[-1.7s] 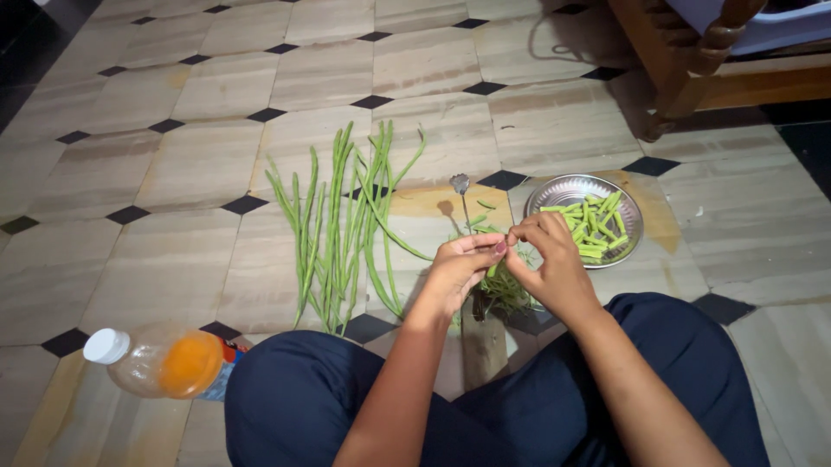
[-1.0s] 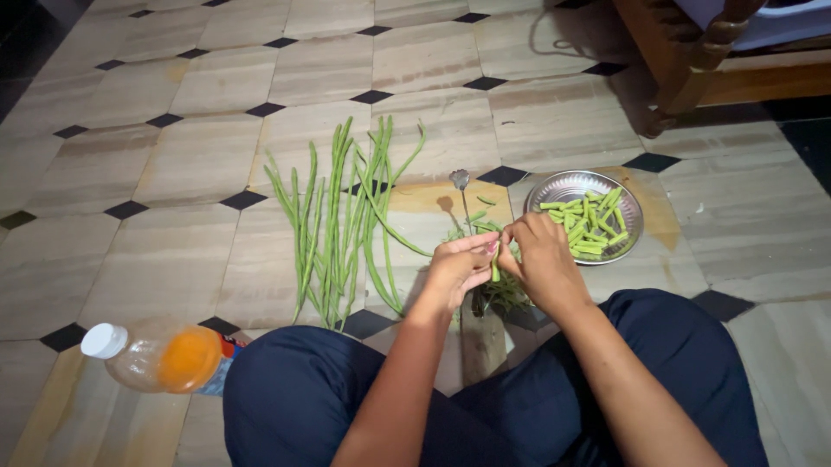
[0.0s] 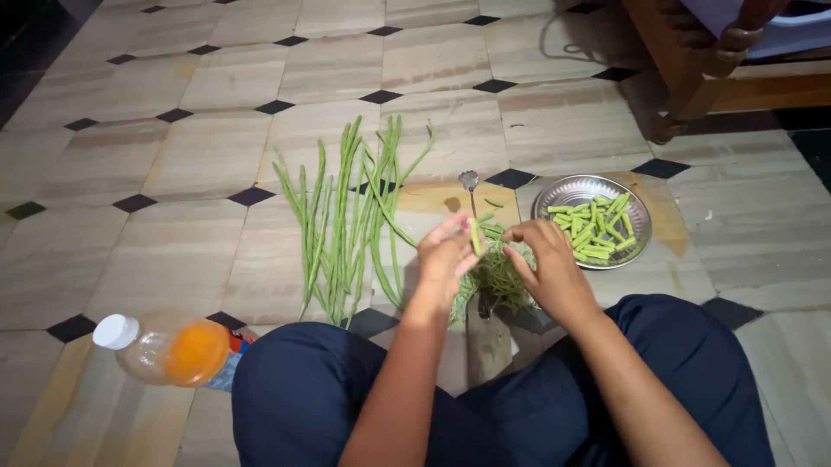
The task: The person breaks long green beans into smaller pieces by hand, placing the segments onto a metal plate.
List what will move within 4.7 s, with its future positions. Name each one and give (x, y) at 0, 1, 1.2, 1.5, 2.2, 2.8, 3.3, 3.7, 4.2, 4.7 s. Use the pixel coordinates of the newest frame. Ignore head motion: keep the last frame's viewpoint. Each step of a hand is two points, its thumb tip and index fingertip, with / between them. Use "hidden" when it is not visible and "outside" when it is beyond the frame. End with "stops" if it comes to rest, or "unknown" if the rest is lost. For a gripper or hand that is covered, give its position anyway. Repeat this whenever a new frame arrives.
short green bean piece: (475, 237) (472, 234) (484, 237) (491, 240) (497, 238) (499, 242) (511, 254) (501, 250) (488, 240) (492, 244)
left hand: (468, 231)/(464, 214) (462, 224)/(452, 207) (476, 226)/(466, 207) (484, 226)/(475, 206) (495, 245)/(488, 218) (494, 247)/(486, 216) (504, 257)/(502, 222) (494, 254)/(491, 221) (483, 245)/(475, 216) (488, 247)/(479, 220)
right hand: (507, 254)/(509, 237) (513, 255)/(512, 245) (509, 256)/(506, 246) (506, 256)/(506, 249) (509, 258)/(511, 250) (505, 261)/(511, 247) (536, 235)/(542, 227) (550, 232)/(556, 229) (505, 258)/(504, 249) (505, 262)/(506, 253)

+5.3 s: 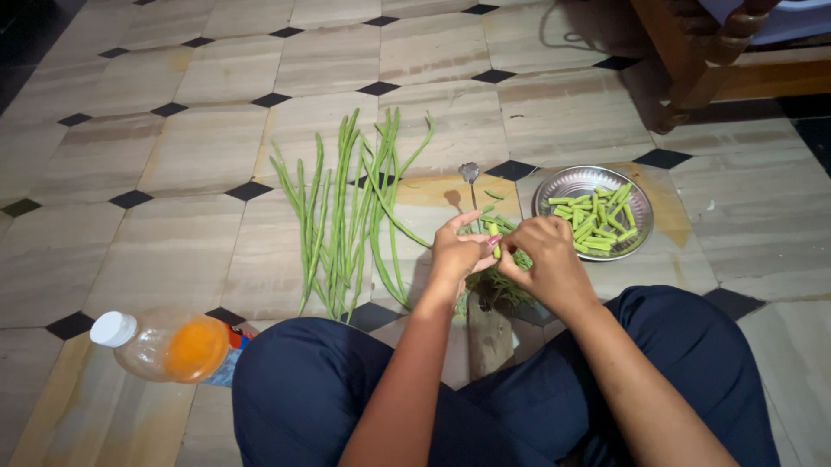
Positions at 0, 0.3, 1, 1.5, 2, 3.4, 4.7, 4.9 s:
short green bean piece: (495, 241) (499, 247) (491, 246) (554, 228) hidden hidden hidden hidden
short green bean piece: hidden hidden hidden hidden (508, 230) (516, 208) (541, 222) (518, 232)
left hand: (489, 246)/(479, 213) (492, 248)/(480, 213) (490, 259)/(482, 222) (486, 232)/(483, 213) (477, 235)/(478, 216) (514, 217)/(518, 196) (523, 225)/(539, 208) (499, 232)/(514, 223)
right hand: (502, 255)/(509, 248) (515, 245)/(523, 237) (508, 241)/(493, 250) (573, 225)/(559, 230) (527, 237)/(525, 232) (537, 220)/(533, 205) (558, 224)/(543, 222) (533, 236)/(524, 235)

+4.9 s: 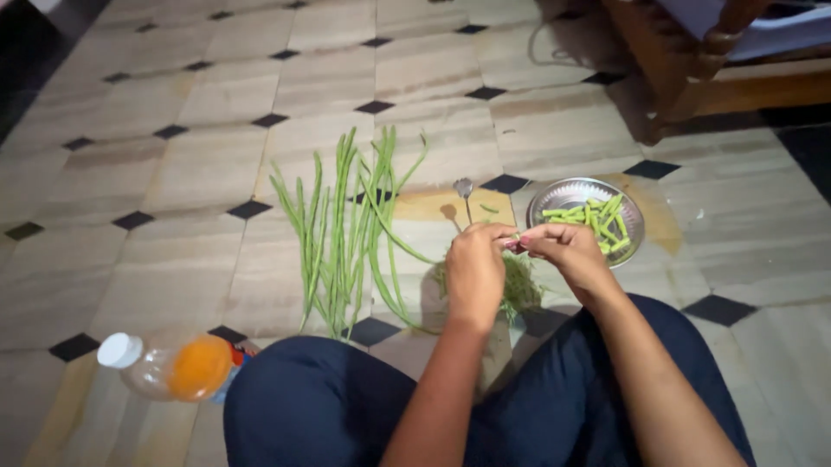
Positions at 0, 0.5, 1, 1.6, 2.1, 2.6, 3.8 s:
short green bean piece: (514, 239) (505, 241) (501, 251) (503, 241) (505, 245) (506, 238) (493, 234)
left hand: (495, 239)/(510, 230) (486, 240)/(500, 232) (493, 252)/(496, 241) (499, 244)/(498, 236) (499, 248)/(501, 239) (503, 243)/(501, 234) (482, 225)/(488, 219)
right hand: (529, 242)/(520, 242) (519, 241)/(512, 242) (511, 247)/(506, 254) (514, 242)/(510, 241) (517, 247)/(514, 246) (520, 234)/(515, 237) (538, 224)/(537, 221)

